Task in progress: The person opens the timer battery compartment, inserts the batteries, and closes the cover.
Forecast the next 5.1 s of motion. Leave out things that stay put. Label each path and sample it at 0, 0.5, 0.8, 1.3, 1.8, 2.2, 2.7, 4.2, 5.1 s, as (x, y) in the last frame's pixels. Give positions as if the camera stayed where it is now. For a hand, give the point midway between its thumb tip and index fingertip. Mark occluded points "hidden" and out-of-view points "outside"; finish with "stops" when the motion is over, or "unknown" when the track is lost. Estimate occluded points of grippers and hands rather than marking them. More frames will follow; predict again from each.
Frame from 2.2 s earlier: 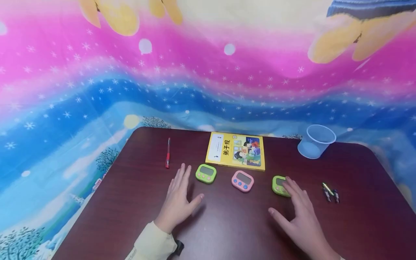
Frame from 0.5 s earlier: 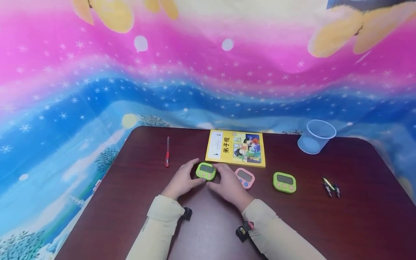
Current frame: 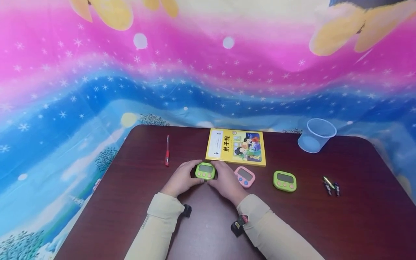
green digital timer: (205, 171) (212, 175) (220, 180) (229, 187) (244, 194) (247, 193) (248, 196) (250, 198) (253, 187)
green battery cover: hidden hidden hidden hidden hidden hidden hidden (250, 188) (250, 176)
left hand: (205, 171) (212, 175) (220, 181) (229, 189) (243, 195) (246, 195) (247, 198) (249, 197) (251, 189)
right hand: (211, 171) (218, 173) (227, 180) (237, 192) (249, 196) (250, 195) (250, 197) (249, 198) (259, 186)

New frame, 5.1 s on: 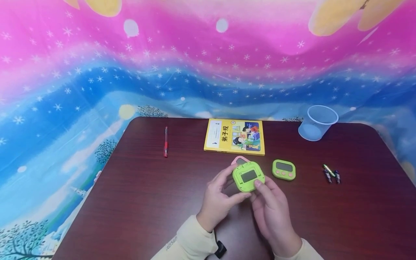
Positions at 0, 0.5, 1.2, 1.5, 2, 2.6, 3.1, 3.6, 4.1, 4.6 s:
green digital timer: (249, 177) (249, 176) (266, 196) (267, 204) (266, 206) (258, 194) (257, 191) (257, 193) (255, 191) (256, 195)
green battery cover: (246, 167) (247, 166) hidden hidden hidden (259, 184) (257, 181) (258, 183) (256, 181) (258, 186)
left hand: (247, 179) (248, 179) (255, 192) (261, 200) (264, 206) (255, 195) (253, 193) (254, 194) (252, 193) (253, 196)
right hand: (256, 176) (256, 176) (264, 189) (263, 199) (262, 201) (255, 184) (256, 180) (256, 183) (256, 181) (264, 186)

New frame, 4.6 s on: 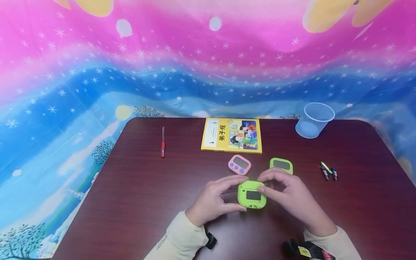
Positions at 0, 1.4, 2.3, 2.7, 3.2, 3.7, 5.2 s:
green digital timer: (252, 194) (252, 192) (246, 187) (245, 186) (245, 185) (246, 187) (249, 190)
green battery cover: (254, 185) (260, 177) (276, 201) stops
left hand: (249, 195) (252, 193) (246, 189) (244, 188) (244, 188) (244, 189) (247, 192)
right hand: (261, 185) (273, 181) (286, 201) (287, 202) (292, 198) (328, 178) (334, 169)

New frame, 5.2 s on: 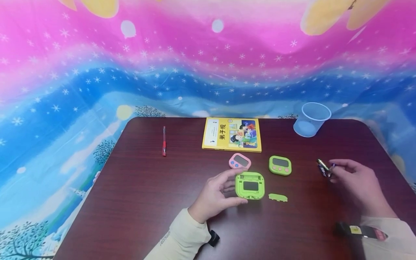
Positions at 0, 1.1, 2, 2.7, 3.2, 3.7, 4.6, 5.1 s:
black AAA battery: (331, 168) (271, 175) (248, 174) stops
right hand: (331, 166) (277, 177) (261, 169) (260, 179) (262, 177) (268, 174) (282, 199) (282, 195)

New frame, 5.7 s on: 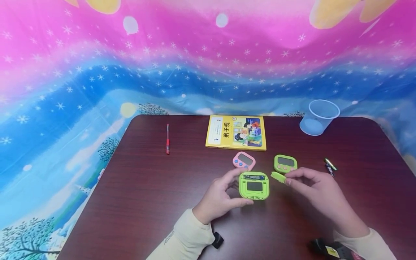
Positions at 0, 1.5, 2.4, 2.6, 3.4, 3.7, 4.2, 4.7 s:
green digital timer: (254, 186) (255, 188) (253, 184) (250, 185) (242, 183) (241, 184) (246, 189) (245, 185)
green battery cover: (279, 177) (254, 177) (253, 175) (250, 175) (241, 174) (240, 176) (246, 180) (245, 178)
left hand: (253, 188) (255, 190) (254, 183) (249, 177) (243, 174) (241, 175) (245, 178) (245, 176)
right hand: (288, 179) (262, 175) (259, 174) (257, 174) (247, 172) (247, 173) (252, 176) (252, 173)

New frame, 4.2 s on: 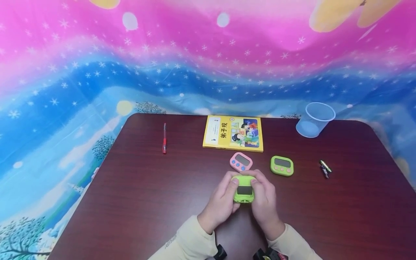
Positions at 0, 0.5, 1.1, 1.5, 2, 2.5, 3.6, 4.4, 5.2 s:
green digital timer: (244, 189) (243, 185) (241, 179) (244, 181) (246, 178) (242, 182) (242, 179) (237, 177) (219, 162)
left hand: (244, 179) (243, 176) (241, 172) (244, 175) (240, 174) (242, 181) (242, 178) (237, 176) (205, 162)
right hand: (250, 176) (250, 173) (253, 176) (252, 179) (252, 177) (248, 182) (248, 175) (243, 178) (224, 164)

